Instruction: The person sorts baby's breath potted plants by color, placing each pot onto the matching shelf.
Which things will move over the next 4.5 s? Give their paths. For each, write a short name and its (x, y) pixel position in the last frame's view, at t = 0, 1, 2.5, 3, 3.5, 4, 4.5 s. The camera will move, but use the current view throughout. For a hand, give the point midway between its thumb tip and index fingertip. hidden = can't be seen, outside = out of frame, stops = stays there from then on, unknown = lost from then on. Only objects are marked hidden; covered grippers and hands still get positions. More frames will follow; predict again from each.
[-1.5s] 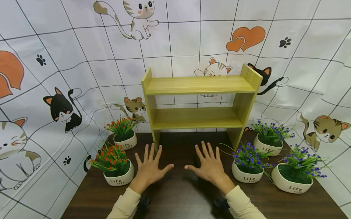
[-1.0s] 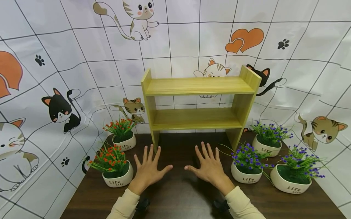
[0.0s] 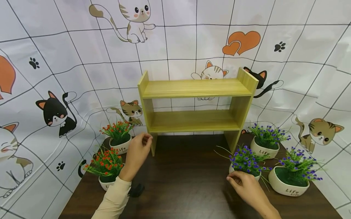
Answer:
white pot of purple flowers: (246, 167) (245, 168) (240, 160) (224, 143) (211, 135) (196, 129) (182, 124)
left hand: (150, 138) (143, 106) stops
right hand: (224, 177) (250, 169) (242, 162) (225, 147) (211, 141) (197, 134) (184, 128)

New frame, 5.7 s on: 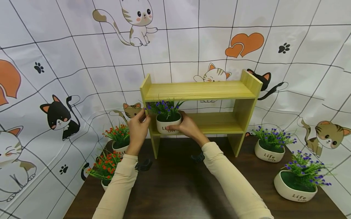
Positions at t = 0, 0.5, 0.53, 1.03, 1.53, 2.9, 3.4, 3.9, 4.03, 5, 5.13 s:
right hand: (170, 118) (170, 115) (170, 115) (175, 115) (200, 116) (314, 144) (334, 164) unknown

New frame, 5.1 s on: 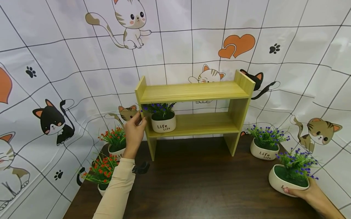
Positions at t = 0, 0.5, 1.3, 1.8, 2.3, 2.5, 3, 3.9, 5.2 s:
white pot of purple flowers: (291, 175) (284, 167) (262, 151) (241, 138) (222, 127) (215, 124) (203, 118) (191, 117) (192, 116)
right hand: (286, 178) (283, 171) (259, 157) (240, 146) (221, 135) (214, 131) (202, 124) (192, 117) (201, 115)

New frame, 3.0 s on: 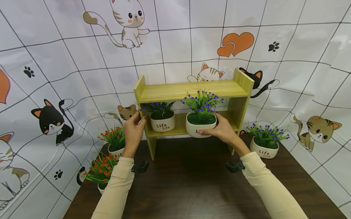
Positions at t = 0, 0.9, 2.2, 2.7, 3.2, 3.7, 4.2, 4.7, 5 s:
white pot of purple flowers: (202, 117) (190, 116) stops
right hand: (201, 123) (191, 116) (200, 114) (217, 117) (240, 120) (266, 127) (281, 140) (277, 144) (271, 144)

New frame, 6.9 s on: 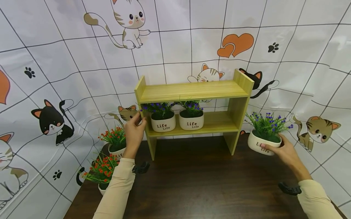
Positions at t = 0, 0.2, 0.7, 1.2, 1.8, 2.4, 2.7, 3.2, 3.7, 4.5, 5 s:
white pot of purple flowers: (265, 136) (265, 133) (263, 127) (251, 122) (237, 118) (230, 115) (226, 113) (223, 113) (222, 114) stops
right hand: (266, 138) (266, 135) (263, 134) (251, 129) (236, 124) (229, 118) (226, 115) stops

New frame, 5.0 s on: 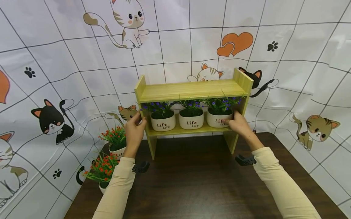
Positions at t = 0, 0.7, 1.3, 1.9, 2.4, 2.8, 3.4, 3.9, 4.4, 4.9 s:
white pot of orange flowers: (103, 172) (103, 172) (103, 172) (103, 172) (103, 172) (103, 172) (113, 183) (113, 183) (115, 181) (127, 166)
left hand: (143, 113) (142, 113) (141, 114) (112, 138) (82, 156) (91, 170) (97, 179) (105, 185) (108, 181) (119, 167)
right hand: (225, 114) (243, 107) (237, 113) stops

